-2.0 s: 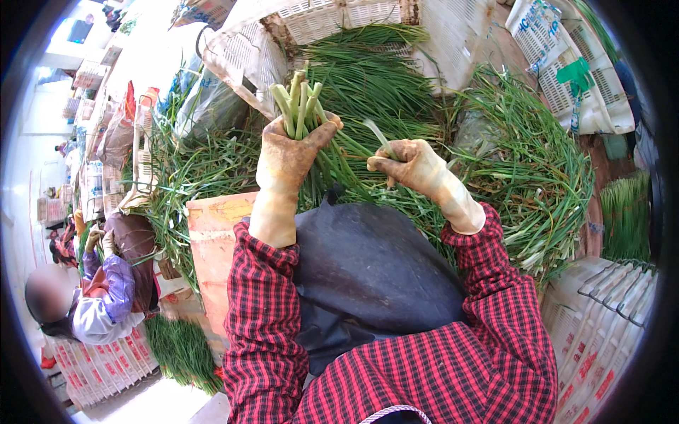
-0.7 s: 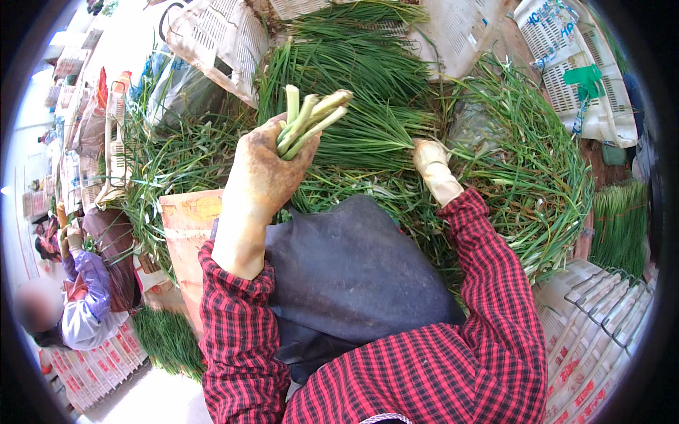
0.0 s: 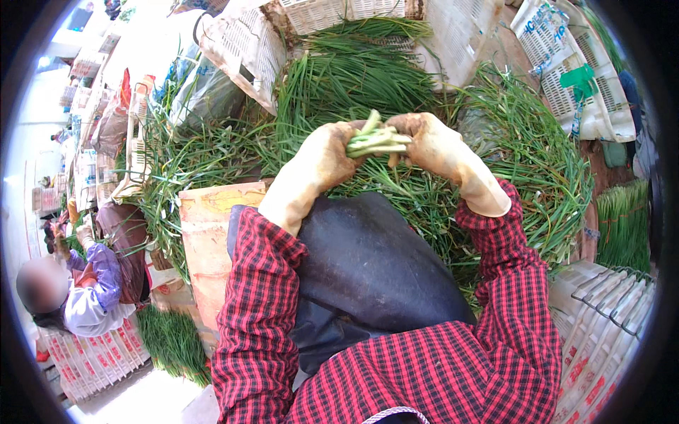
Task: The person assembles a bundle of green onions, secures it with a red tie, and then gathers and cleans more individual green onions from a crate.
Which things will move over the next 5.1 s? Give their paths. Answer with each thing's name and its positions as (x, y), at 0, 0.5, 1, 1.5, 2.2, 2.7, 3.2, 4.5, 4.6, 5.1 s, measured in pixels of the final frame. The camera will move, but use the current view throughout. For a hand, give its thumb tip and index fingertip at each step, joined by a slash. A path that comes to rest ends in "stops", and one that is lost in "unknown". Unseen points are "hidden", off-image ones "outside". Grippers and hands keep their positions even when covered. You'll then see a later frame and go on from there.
bundle of green onions: (359, 143) (347, 144) (336, 137) (337, 151) (341, 143) (361, 172) (322, 143) (329, 148) (330, 149) (323, 150)
single green onion: (387, 178) (390, 141) hidden hidden hidden hidden hidden hidden hidden hidden
single green onion: hidden hidden hidden hidden (403, 185) (398, 208) hidden hidden hidden hidden
left hand: (366, 150)/(371, 128) (359, 159)/(361, 144) (351, 152)/(355, 137) (337, 163)/(341, 152) (350, 150)/(346, 135) (364, 184)/(370, 167) (325, 144)/(332, 122) (344, 154)/(341, 132) stops
right hand: (383, 140)/(378, 141) (445, 116)/(415, 106) (425, 185)/(430, 154) (503, 104)/(492, 104) (425, 195)/(433, 199) (392, 180)/(387, 189) (421, 160)/(424, 159) (386, 109)/(367, 89) (361, 141)/(353, 121) (410, 150)/(415, 127)

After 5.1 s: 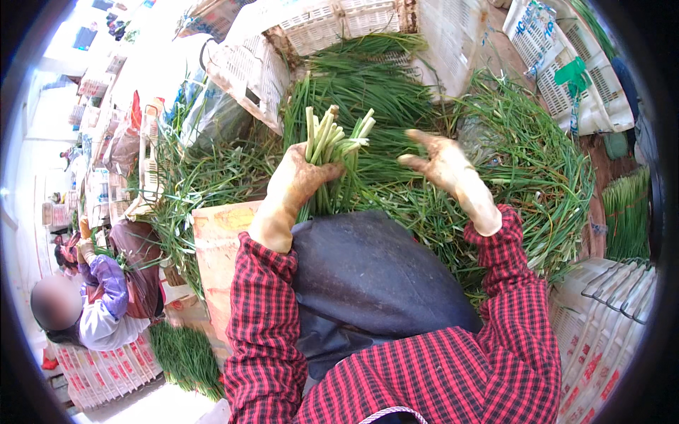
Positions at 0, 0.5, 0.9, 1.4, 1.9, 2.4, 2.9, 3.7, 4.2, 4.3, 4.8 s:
bundle of green onions: (329, 164) (343, 163) (319, 140) (309, 298) (315, 315) (301, 312) (301, 311) (336, 304) (309, 320) stops
left hand: (348, 167)/(344, 147) (350, 171)/(346, 155) (332, 146)/(325, 130) (229, 275)/(236, 199) (255, 310)/(245, 250) (249, 284)/(254, 244) (252, 297)/(247, 246) (266, 265)/(274, 252) (260, 280)/(252, 254) (254, 287)/(252, 257) (248, 288)/(253, 251)
right hand: (413, 161)/(418, 138) (439, 156)/(442, 159) (457, 161)/(472, 128) (303, 296)/(317, 260) (294, 284)/(315, 278) (208, 289)/(203, 266) (236, 259)/(243, 248) (257, 198)/(262, 200) (235, 281)/(222, 266) (237, 276)/(215, 259) (183, 254)/(187, 242)

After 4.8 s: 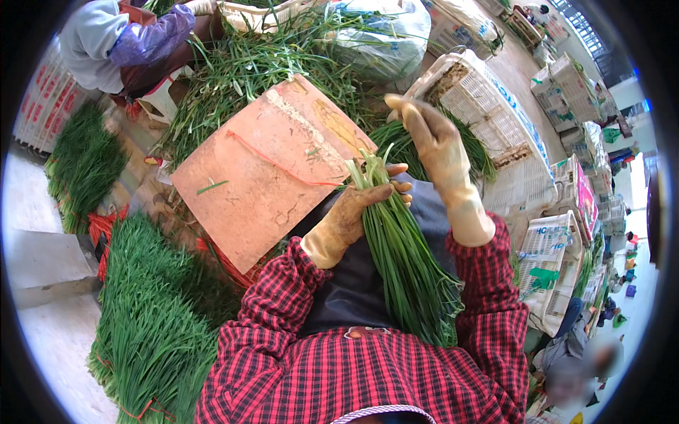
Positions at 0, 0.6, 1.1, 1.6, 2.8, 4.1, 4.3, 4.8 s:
bundle of green onions: (398, 246) (404, 250) (405, 246) (401, 247) (413, 247) (401, 246) (401, 253) (374, 231)
left hand: (391, 186)/(401, 169) (363, 163)/(404, 167) (367, 164)/(408, 165) (382, 181)/(393, 177) (395, 187)/(403, 169) (380, 176)/(396, 171) (383, 177)/(402, 170) (291, 140)/(299, 143)
right hand: (404, 113)/(391, 107) (388, 198)/(401, 187) (392, 188)/(407, 185) (483, 200)/(475, 204) (457, 184)/(455, 164) (411, 191)/(405, 182) (396, 214)/(392, 213) (458, 266)/(451, 263)

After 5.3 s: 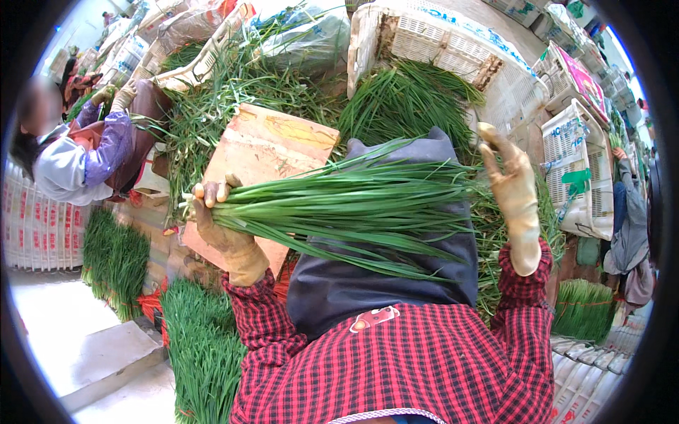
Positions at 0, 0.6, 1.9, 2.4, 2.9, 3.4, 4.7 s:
bundle of green onions: (329, 210) (300, 220) (289, 202) (185, 252) (240, 224) (232, 189) (232, 189)
left hand: (194, 203)/(200, 198) (196, 229)/(200, 223) (288, 211)/(298, 168) (154, 214)/(160, 198) (264, 196)/(234, 183) (294, 237)/(279, 222) (235, 167)/(228, 156)
right hand: (480, 155)/(483, 134) (387, 205)/(381, 197) (319, 222)/(317, 190) (286, 301)/(269, 259) (340, 276)/(325, 253) (343, 271)/(329, 250) (488, 169)/(482, 164)

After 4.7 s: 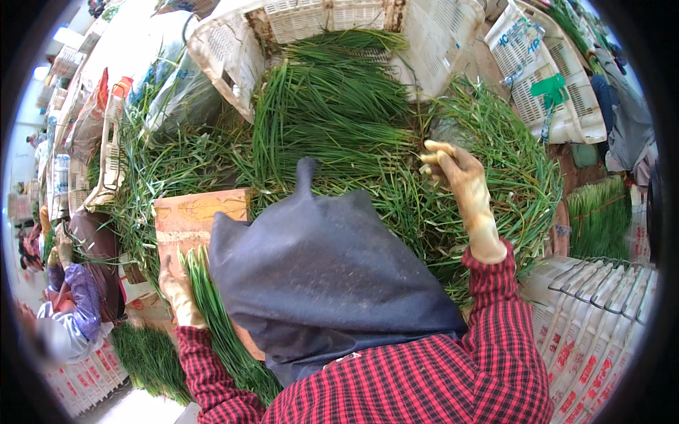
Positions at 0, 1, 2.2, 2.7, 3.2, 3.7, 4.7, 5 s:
bundle of green onions: hidden hidden (339, 121) (330, 126) (341, 136) (318, 108) (332, 137) (329, 138)
left hand: (181, 262)/(170, 255) (319, 149)/(321, 126) (334, 151)/(322, 141) (316, 154)/(308, 142) (316, 155)/(308, 134) (310, 144)/(303, 130) (309, 151)/(312, 130) (293, 153)/(308, 119)
right hand: (437, 152)/(427, 145) (376, 178)/(388, 164) (453, 113)/(395, 107) (524, 165)/(527, 177) (412, 121)/(414, 101) (464, 162)/(460, 163) (423, 136)/(429, 113) (454, 122)/(436, 130)

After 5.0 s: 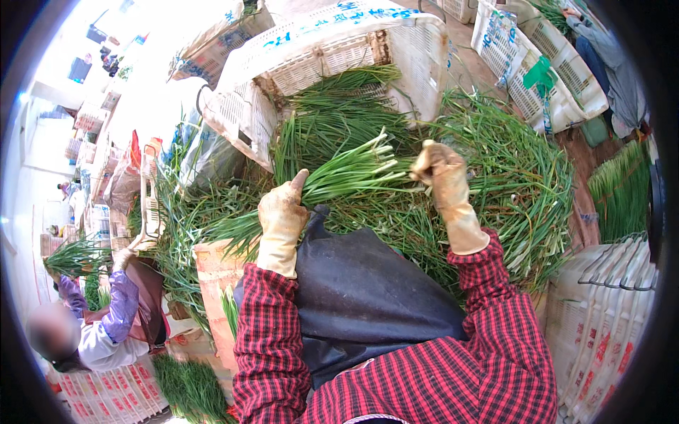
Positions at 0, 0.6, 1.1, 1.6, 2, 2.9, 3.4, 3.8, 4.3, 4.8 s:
bundle of green onions: (327, 182) (327, 188) (327, 189) (343, 194) (337, 192) (311, 174) (288, 161) (312, 163) (308, 154) (353, 152)
left hand: (301, 199)/(306, 171) (295, 203)/(306, 173) (296, 205)/(308, 171) (311, 205)/(322, 174) (309, 205)/(323, 176) (286, 197)/(290, 169) (300, 186)/(300, 178) (313, 190)/(312, 185) (312, 183)/(306, 179) (312, 194)/(303, 178)
right hand: (426, 145)/(413, 155) (424, 161)/(426, 145) (450, 170)/(452, 175) (415, 141)/(389, 151) (438, 140)/(429, 147) (430, 176)/(426, 172) (403, 179)/(402, 164) (315, 207)/(331, 208) (353, 172)/(357, 148) (339, 161)/(331, 150)

